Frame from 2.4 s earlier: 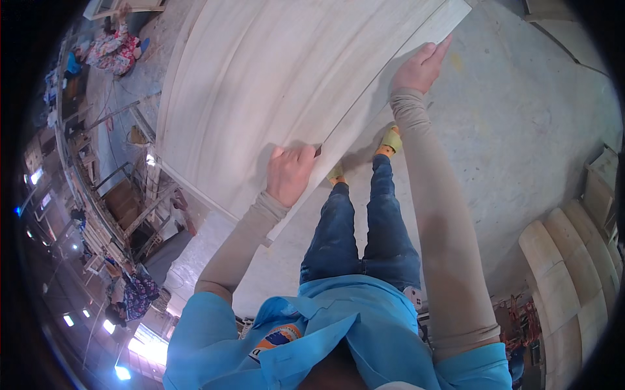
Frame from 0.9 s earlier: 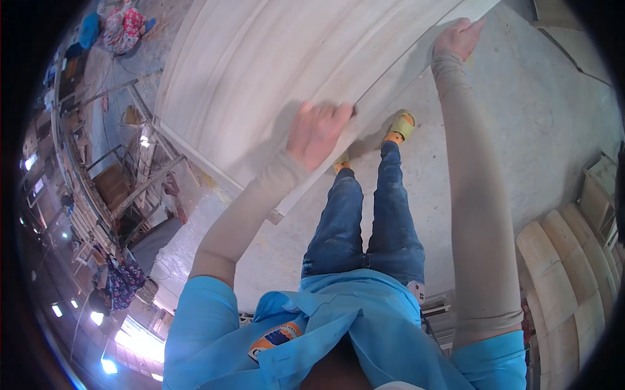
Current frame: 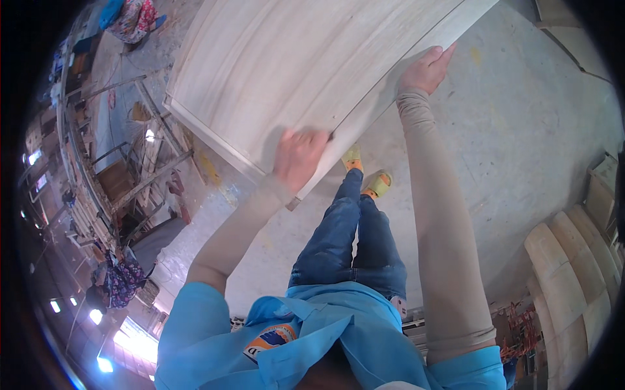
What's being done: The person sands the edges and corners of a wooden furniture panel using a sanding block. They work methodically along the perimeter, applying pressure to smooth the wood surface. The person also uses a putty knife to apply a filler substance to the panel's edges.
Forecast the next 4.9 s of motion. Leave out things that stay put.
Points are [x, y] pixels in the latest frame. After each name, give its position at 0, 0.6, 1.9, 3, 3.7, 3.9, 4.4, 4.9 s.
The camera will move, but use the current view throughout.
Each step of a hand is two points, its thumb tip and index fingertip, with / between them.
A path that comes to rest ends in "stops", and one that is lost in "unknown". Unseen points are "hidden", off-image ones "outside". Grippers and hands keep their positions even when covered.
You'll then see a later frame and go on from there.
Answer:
small dark folded sandpaper piece: [330, 136] [352, 104] [289, 176] [288, 193] [306, 171] [301, 176] [299, 166] [282, 190]
left hand: [332, 136]/[331, 133] [355, 104]/[352, 103] [294, 173]/[291, 174] [281, 197]/[277, 200] [295, 178]/[294, 177] [290, 184]/[290, 183] [297, 171]/[291, 170] [367, 90]/[365, 86]
right hand: [437, 48]/[454, 42] [433, 49]/[449, 44] [438, 36]/[450, 33] [409, 78]/[415, 73] [414, 75]/[417, 74] [411, 71]/[417, 71] [396, 86]/[405, 75] [393, 88]/[404, 74]

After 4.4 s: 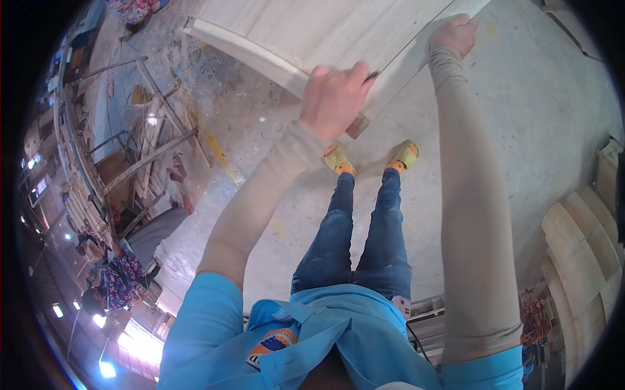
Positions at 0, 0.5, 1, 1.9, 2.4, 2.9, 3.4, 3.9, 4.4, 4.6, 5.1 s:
small dark folded sandpaper piece: [372, 76] [342, 113] [317, 146] [400, 60] [444, 21] [300, 147] [296, 71] [257, 57] [317, 92] [359, 99] [381, 126]
left hand: [369, 84]/[362, 81] [443, 11]/[439, 9] [313, 151]/[310, 146] outside [430, 26]/[428, 24] [295, 156]/[292, 155] [299, 75]/[290, 73] [258, 62]/[251, 60] [306, 89]/[305, 81] [351, 104]/[350, 93] [366, 117]/[372, 113]
right hand: [465, 16]/[467, 12] [463, 17]/[467, 11] [464, 16]/[473, 16] [451, 26]/[469, 23] [461, 20]/[472, 16] [466, 21]/[477, 18] [437, 27]/[466, 17] [337, 152]/[340, 116] [375, 145]/[388, 137] [382, 137]/[391, 128] [380, 136]/[395, 131]

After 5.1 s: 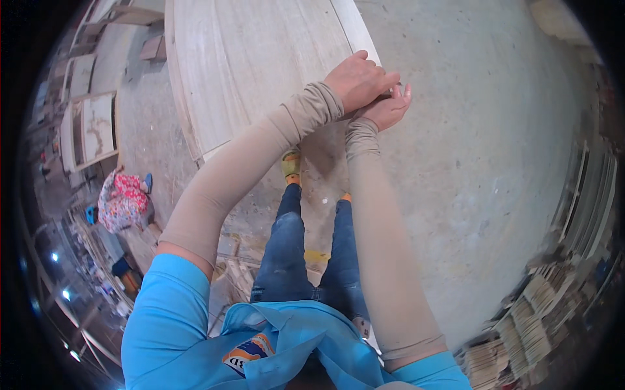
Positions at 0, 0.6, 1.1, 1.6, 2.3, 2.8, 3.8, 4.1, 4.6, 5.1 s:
small dark folded sandpaper piece: [395, 86] [320, 108] [389, 86] [284, 118] [416, 89] [288, 126] [394, 89] [398, 95] [241, 144] [186, 170]
left hand: [381, 93]/[380, 85] [306, 111]/[310, 109] [370, 90]/[369, 87] [282, 121]/[276, 119] [397, 91]/[398, 86] [275, 132]/[279, 127] [380, 93]/[377, 89] [380, 99]/[380, 96] [231, 149]/[234, 145] [183, 169]/[183, 167]
right hand: [403, 96]/[407, 86] [413, 104]/[416, 96] [410, 104]/[414, 95] [411, 102]/[412, 93] [406, 97]/[407, 91] [420, 108]/[418, 98] [414, 104]/[411, 92] [417, 102]/[412, 96] [438, 107]/[430, 107] [442, 101]/[442, 108]

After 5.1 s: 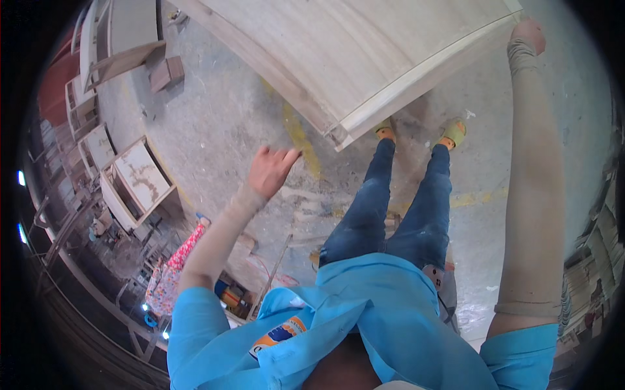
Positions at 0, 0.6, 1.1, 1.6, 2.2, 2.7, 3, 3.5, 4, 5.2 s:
small dark folded sandpaper piece: [300, 154] [376, 84] [496, 22] [431, 62] [416, 73] [410, 79] [373, 99] [384, 91] [299, 143] [524, 17]
left hand: [294, 155]/[294, 153] [377, 92]/[368, 88] [489, 28]/[481, 23] [426, 64]/[426, 61] [404, 83]/[402, 82] [394, 90]/[392, 90] [363, 108]/[363, 105] [370, 102]/[368, 103] [297, 149]/[291, 153] [526, 14]/[519, 6]
right hand: [530, 18]/[528, 24] [530, 25]/[522, 23] [530, 26]/[520, 20] [530, 25]/[521, 19] [532, 27]/[522, 19] [531, 24]/[522, 21] [529, 16]/[521, 19] [531, 16]/[523, 20] [525, 15]/[516, 17] [528, 23]/[515, 14]

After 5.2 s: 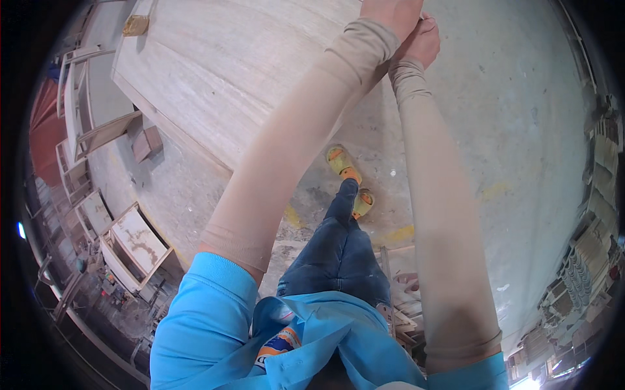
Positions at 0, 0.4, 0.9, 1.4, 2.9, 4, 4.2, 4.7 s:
small dark folded sandpaper piece: [422, 18] [392, 38] [278, 188] [242, 236] [237, 244] [203, 219] [180, 184] [129, 80]
left hand: [422, 13]/[414, 7] [377, 53]/[376, 47] [270, 195]/[271, 190] [245, 237]/[241, 240] [241, 245]/[238, 250] [204, 218]/[205, 221] [179, 180]/[181, 184] [130, 80]/[134, 86]
right hand: [432, 21]/[422, 18] [431, 23]/[424, 17] [438, 22]/[443, 17] [309, 173]/[291, 146] [205, 113]/[187, 84] [199, 127]/[178, 115] [219, 123]/[196, 125] [219, 11]/outside

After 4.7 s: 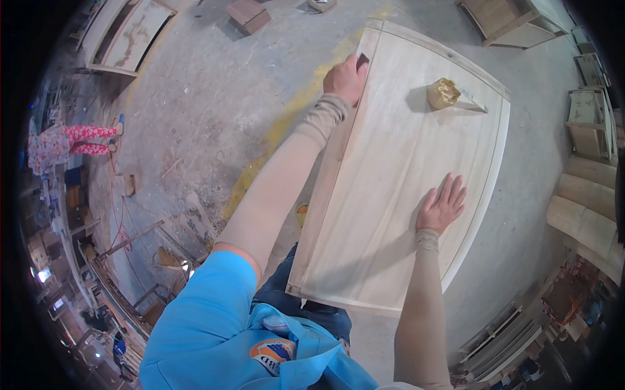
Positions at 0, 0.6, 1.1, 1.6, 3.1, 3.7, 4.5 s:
small dark folded sandpaper piece: [362, 61] [376, 17] [372, 38] [367, 62] [365, 72] [348, 134] [346, 152]
left hand: [364, 66]/[353, 67] [377, 23]/[369, 22] [371, 23]/[369, 24] [360, 70]/[356, 69] [358, 75]/[355, 75] [338, 146]/[337, 144] [342, 154]/[338, 155]

